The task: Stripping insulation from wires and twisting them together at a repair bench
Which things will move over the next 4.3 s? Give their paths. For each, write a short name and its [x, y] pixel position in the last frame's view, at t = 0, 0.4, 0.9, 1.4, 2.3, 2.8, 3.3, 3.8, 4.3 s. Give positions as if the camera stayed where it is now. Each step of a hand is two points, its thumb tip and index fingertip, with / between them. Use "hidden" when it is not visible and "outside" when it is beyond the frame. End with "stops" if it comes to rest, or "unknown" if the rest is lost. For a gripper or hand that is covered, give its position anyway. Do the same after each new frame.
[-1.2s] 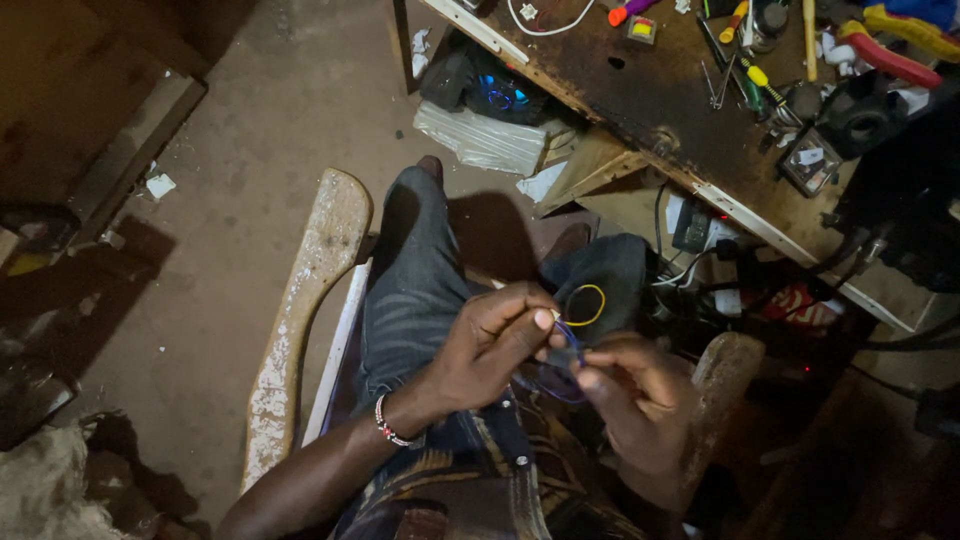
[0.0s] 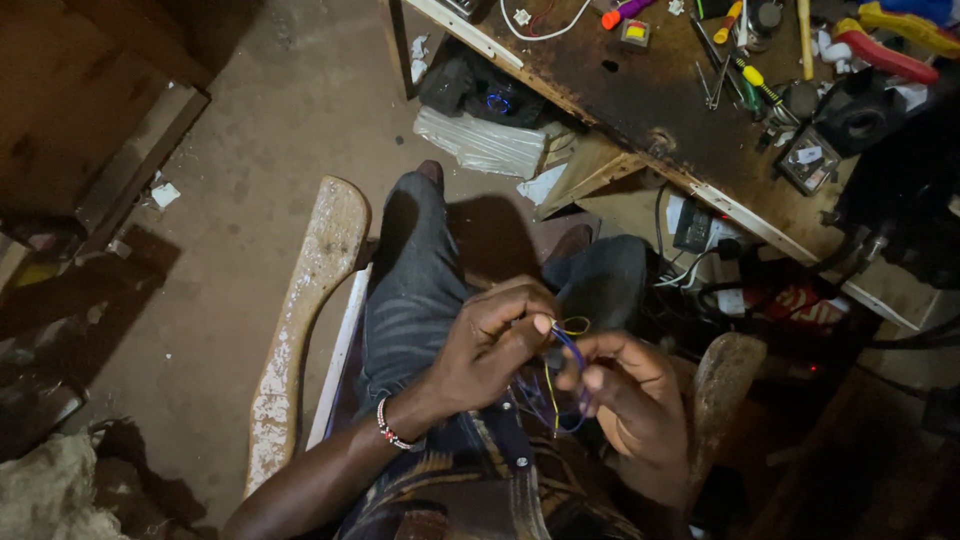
blue and yellow wires with white connector: [564, 348] [567, 342] [559, 336] [554, 327] [513, 296] [529, 309] [544, 311] stops
left hand: [546, 316]/[551, 337] [549, 316]/[561, 334] [547, 304]/[565, 316] [541, 297]/[553, 315] [488, 249]/[498, 262] [505, 266]/[523, 273] [517, 270]/[532, 285] [521, 272]/[534, 285] [521, 269]/[533, 277]
right hand: [587, 371]/[572, 357] [579, 373]/[589, 361] [575, 367]/[579, 369] [588, 351]/[586, 357] [694, 340]/[681, 330] [666, 291]/[667, 279] [586, 347]/[587, 333] [552, 340]/[570, 345] [552, 355]/[557, 343]

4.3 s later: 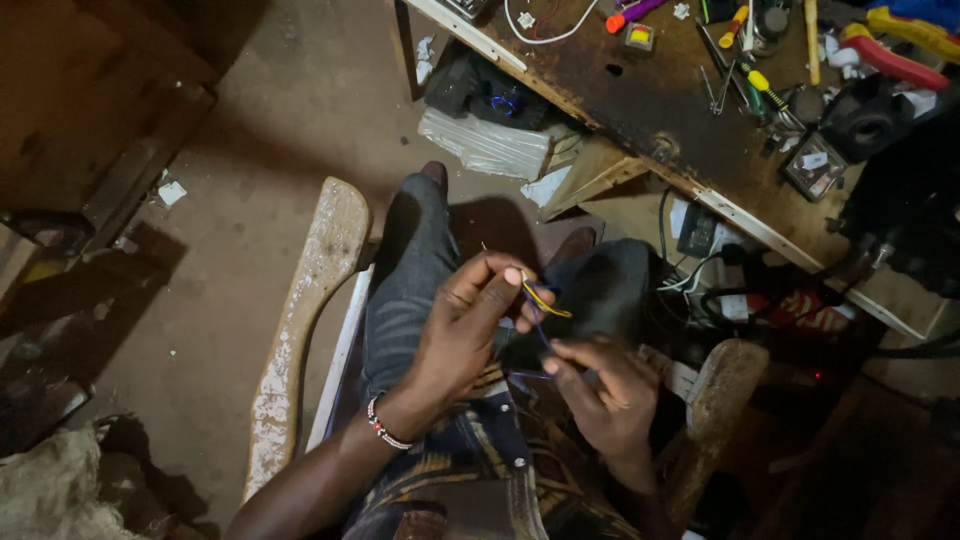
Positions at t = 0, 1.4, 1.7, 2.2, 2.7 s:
blue and yellow wires with white connector: [540, 309] [520, 328] [477, 303] [377, 260] [273, 197]
left hand: [520, 274]/[532, 282] [516, 313]/[520, 320] [462, 277]/[483, 287] [340, 274]/[349, 276] [232, 230]/[233, 236]
right hand: [550, 360]/[555, 348] [540, 277]/[531, 262] [510, 262]/[500, 251] [439, 231]/[443, 218] [372, 157]/[372, 149]

